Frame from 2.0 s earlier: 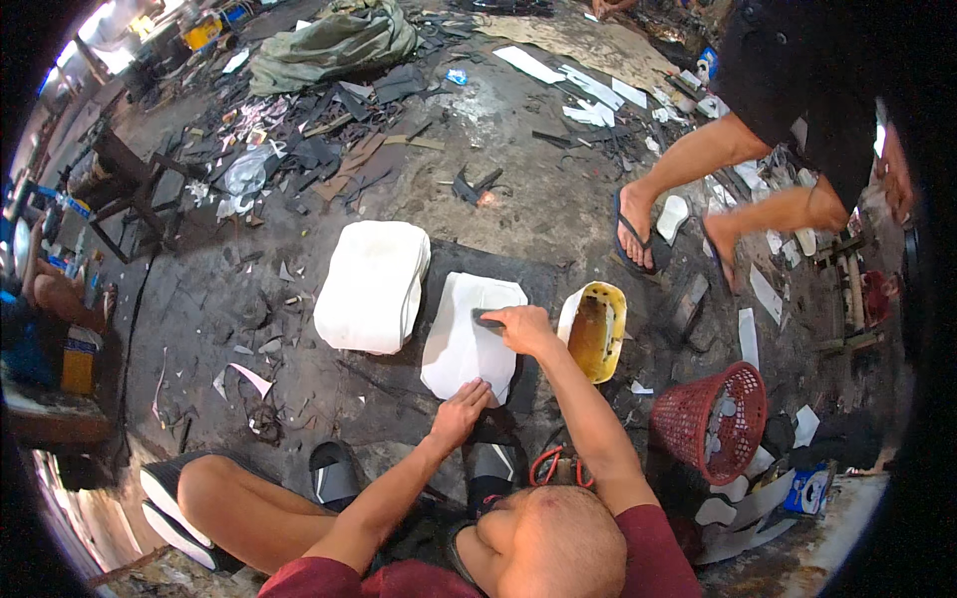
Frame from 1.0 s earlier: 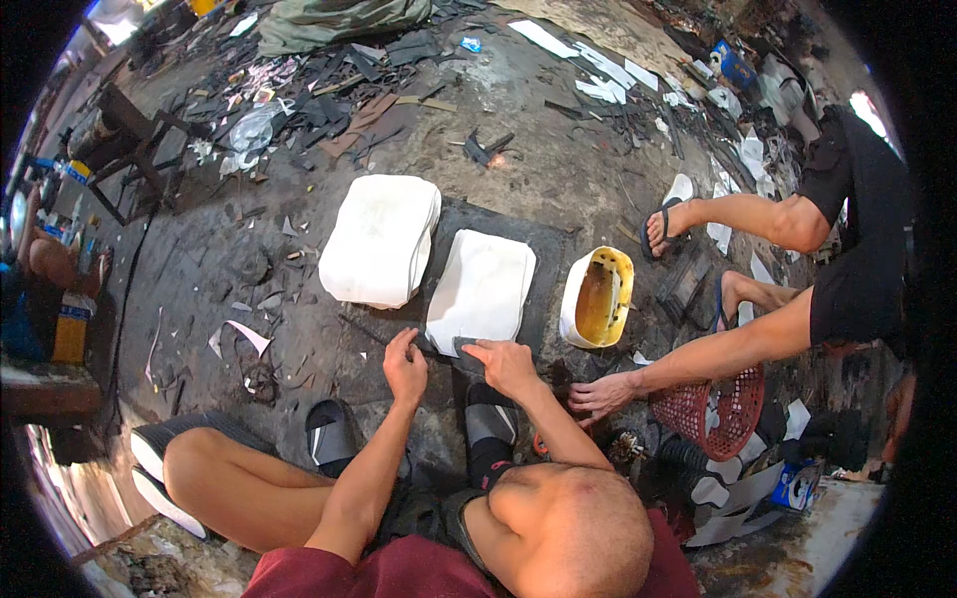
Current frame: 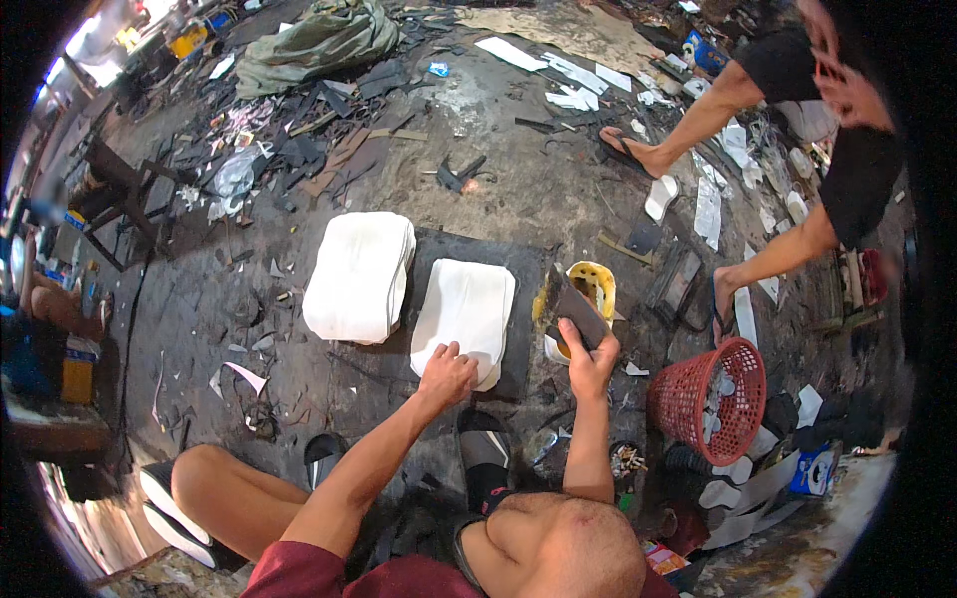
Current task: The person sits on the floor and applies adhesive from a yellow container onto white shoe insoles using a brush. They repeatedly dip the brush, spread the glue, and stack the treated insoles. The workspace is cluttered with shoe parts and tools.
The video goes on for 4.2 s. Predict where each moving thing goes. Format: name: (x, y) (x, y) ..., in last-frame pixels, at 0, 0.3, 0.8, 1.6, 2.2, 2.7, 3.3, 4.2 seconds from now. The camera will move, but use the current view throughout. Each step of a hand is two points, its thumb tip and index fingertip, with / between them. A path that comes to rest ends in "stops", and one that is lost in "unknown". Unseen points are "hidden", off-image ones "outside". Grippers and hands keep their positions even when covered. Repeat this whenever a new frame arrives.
dark flat glue brush: (573, 308) (575, 310) (559, 297) (478, 290) (448, 266) (416, 389) (453, 281) (479, 355)
white insole sheet: (464, 321) (463, 314) (364, 229) (358, 276) stops
left hand: (468, 378)/(468, 367) (469, 380)/(468, 367) (353, 274)/(359, 264) (454, 397)/(464, 376) (457, 394)/(470, 370) (506, 425)/(508, 414) (467, 398)/(475, 378) (447, 373)/(450, 358)
right hand: (565, 321)/(575, 298) (567, 326)/(576, 306) (554, 310)/(566, 292) (478, 305)/(486, 294) (455, 277)/(449, 265) (436, 400)/(421, 387) (471, 283)/(452, 286) (492, 361)/(481, 350)

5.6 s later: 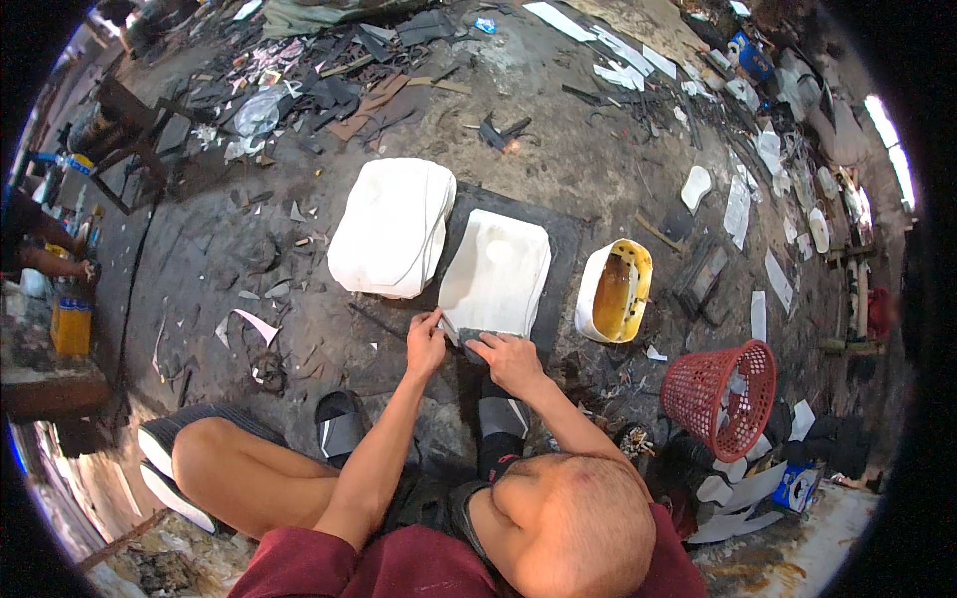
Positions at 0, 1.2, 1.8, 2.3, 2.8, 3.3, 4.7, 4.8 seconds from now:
dark flat glue brush: (474, 341) (635, 296) (636, 285) (677, 319) (527, 227) (483, 224) (511, 244) (531, 259)
white insole sheet: (495, 277) (391, 225) stops
left hand: (438, 330)/(439, 308) (352, 268)/(326, 265) (465, 349)/(433, 295) (464, 344)/(453, 301) (473, 354)/(484, 334) (479, 354)/(490, 330) (492, 365)/(504, 346) (492, 363)/(504, 344)
right hand: (491, 359)/(472, 340) (632, 308)/(648, 295) (642, 290)/(652, 279) (693, 328)/(695, 307) (542, 225)/(550, 205) (489, 236)/(482, 222) (524, 258)/(510, 259) (544, 261)/(530, 258)

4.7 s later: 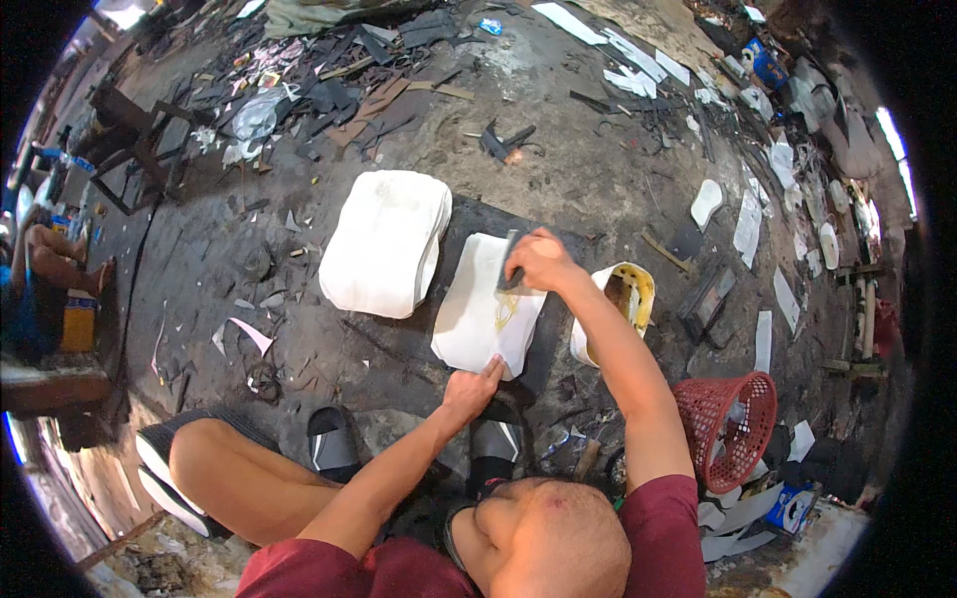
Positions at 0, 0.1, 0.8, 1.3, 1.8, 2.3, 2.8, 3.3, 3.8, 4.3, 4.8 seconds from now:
dark flat glue brush: (510, 262) (530, 277) (517, 253) (474, 367) (595, 302) (597, 306) (502, 273) (527, 262) (472, 250) (434, 374) (497, 256)
white insole sheet: (489, 305) (489, 305) (489, 305) (491, 296) (496, 295) (379, 244) stops
left hand: (487, 383)/(499, 364) (487, 381)/(500, 362) (488, 372)/(498, 345) (430, 347)/(426, 323) (474, 320)/(444, 296) (345, 282)/(312, 269) (470, 371)/(481, 351) (470, 374)/(482, 356) (468, 379)/(483, 353) (516, 420)/(527, 400) (487, 379)/(502, 363)
right hand: (523, 276)/(508, 276) (543, 279)/(529, 276) (522, 271)/(509, 250) (492, 379)/(473, 366) (589, 315)/(603, 287) (594, 316)/(611, 292) (490, 293)/(482, 269) (522, 273)/(534, 249) (484, 262)/(474, 244) (446, 381)/(437, 360) (512, 270)/(490, 265)

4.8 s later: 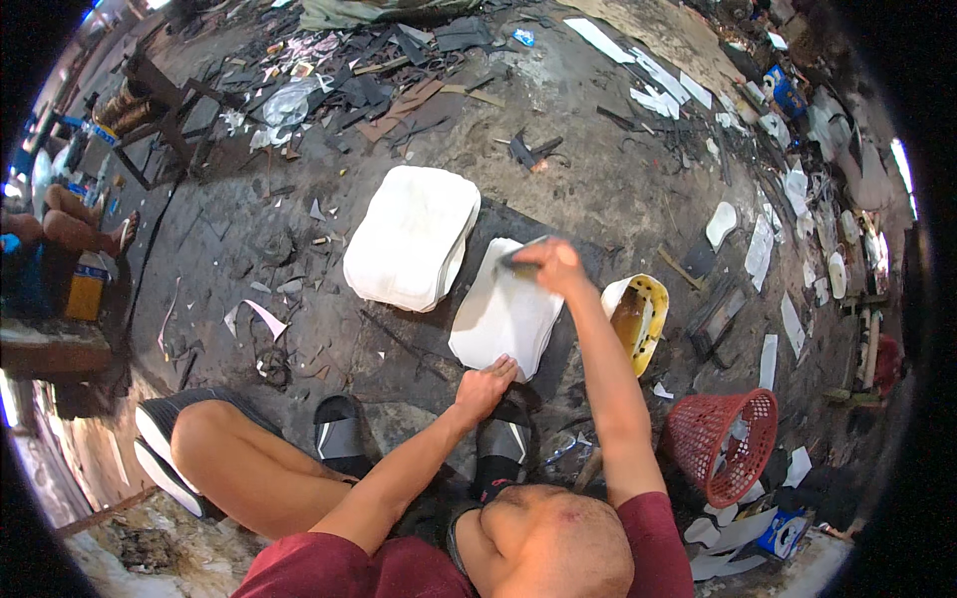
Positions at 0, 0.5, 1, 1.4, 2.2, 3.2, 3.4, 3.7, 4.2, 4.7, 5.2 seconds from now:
dark flat glue brush: (519, 260) (550, 311) (527, 304) (515, 347) (497, 320) (622, 324) (624, 322) (665, 322) (692, 346) (721, 301) (531, 266)
white insole sheet: (505, 308) (505, 308) (505, 308) (507, 301) (507, 304) (461, 235) (407, 229) stops
left hand: (499, 381)/(514, 366) (496, 394)/(515, 365) (495, 367)/(502, 340) (452, 346)/(447, 326) (444, 348)/(445, 327) (423, 267)/(390, 243) (367, 262)/(340, 251) (432, 337)/(400, 305) (470, 369)/(447, 312) (469, 363)/(448, 317) (478, 371)/(488, 353)
right hand: (532, 274)/(512, 268) (568, 321)/(552, 305) (535, 316)/(529, 299) (523, 358)/(518, 340) (508, 327)/(495, 314) (619, 335)/(627, 323) (624, 336)/(632, 324) (664, 326)/(683, 313) (690, 354)/(699, 333) (728, 322)/(735, 300) (530, 272)/(546, 255)

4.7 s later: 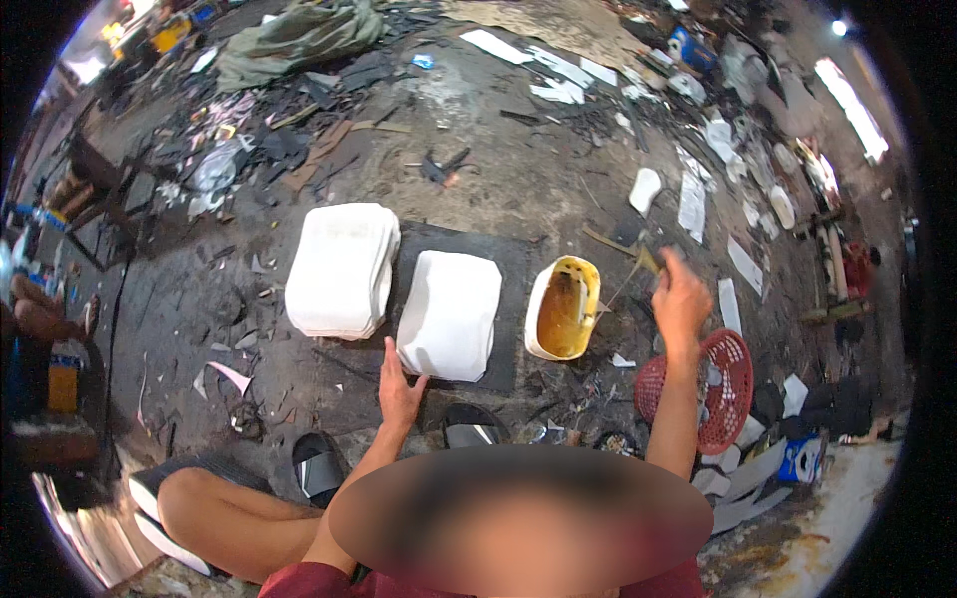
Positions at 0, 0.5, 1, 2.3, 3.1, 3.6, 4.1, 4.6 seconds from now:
dark flat glue brush: (648, 257) (461, 274) (421, 287) (487, 303) (454, 298) (445, 378) (551, 292) (535, 290)
white insole sheet: (449, 315) (449, 315) (449, 315) (449, 315) (449, 315) (447, 310) (450, 295) (340, 269)
left hand: (423, 378)/(391, 338) (435, 384)/(440, 365) (439, 393)/(446, 369) (467, 400)/(473, 361) (435, 372)/(419, 344) (394, 357)/(388, 339) (421, 314)/(396, 292) (311, 321)/(276, 307)
right hand: (661, 274)/(662, 251) (460, 279)/(473, 260) (433, 294)/(424, 281) (509, 298)/(488, 294) (463, 307)/(449, 295) (457, 383)/(443, 367) (550, 304)/(564, 280) (530, 300)/(540, 276)

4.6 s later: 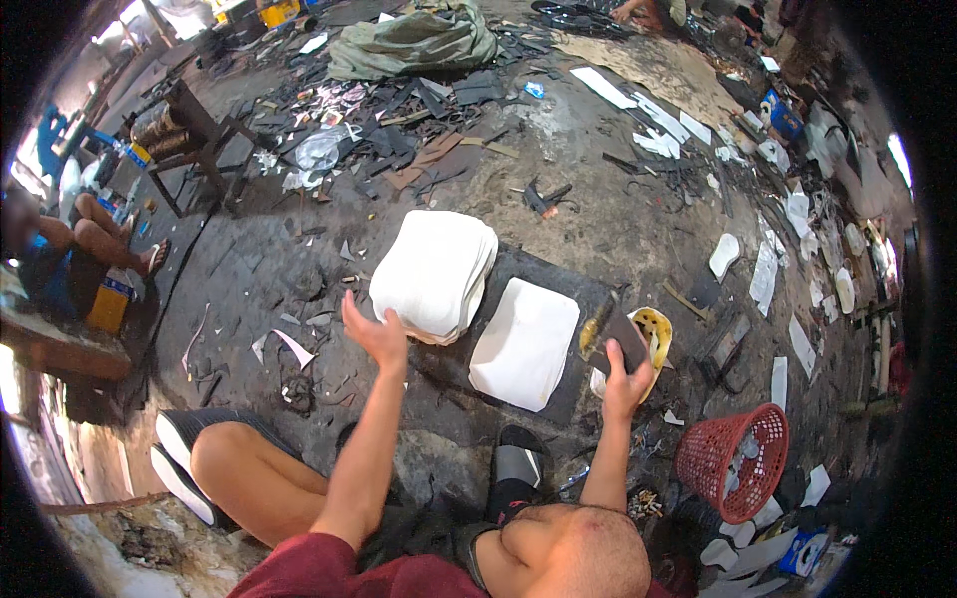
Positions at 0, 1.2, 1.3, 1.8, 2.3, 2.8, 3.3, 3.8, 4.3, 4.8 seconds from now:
dark flat glue brush: (615, 333) (552, 313) (542, 307) (490, 337) (518, 349) (537, 296) (532, 347) (518, 383) (543, 399) (642, 346)
white insole sheet: (523, 344) (523, 344) (523, 344) (523, 344) (523, 344) (523, 344) (523, 344) (523, 344) (524, 345) (481, 286)
left hand: (394, 316)/(362, 295) (502, 410)/(510, 395) (502, 409)/(510, 395) (517, 424)/(526, 405) (530, 436)/(543, 418) (518, 423)/(530, 399) (488, 404)/(479, 396) (487, 407)/(483, 396) (490, 398)/(486, 389) (457, 318)/(429, 303)
right hand: (608, 341)/(621, 321) (553, 320)/(564, 307) (539, 303)/(548, 290) (505, 347)/(493, 334) (521, 358)/(522, 337) (546, 310)/(537, 292) (547, 353)/(535, 338) (534, 394)/(518, 381) (555, 416)/(549, 393) (641, 361)/(648, 347)

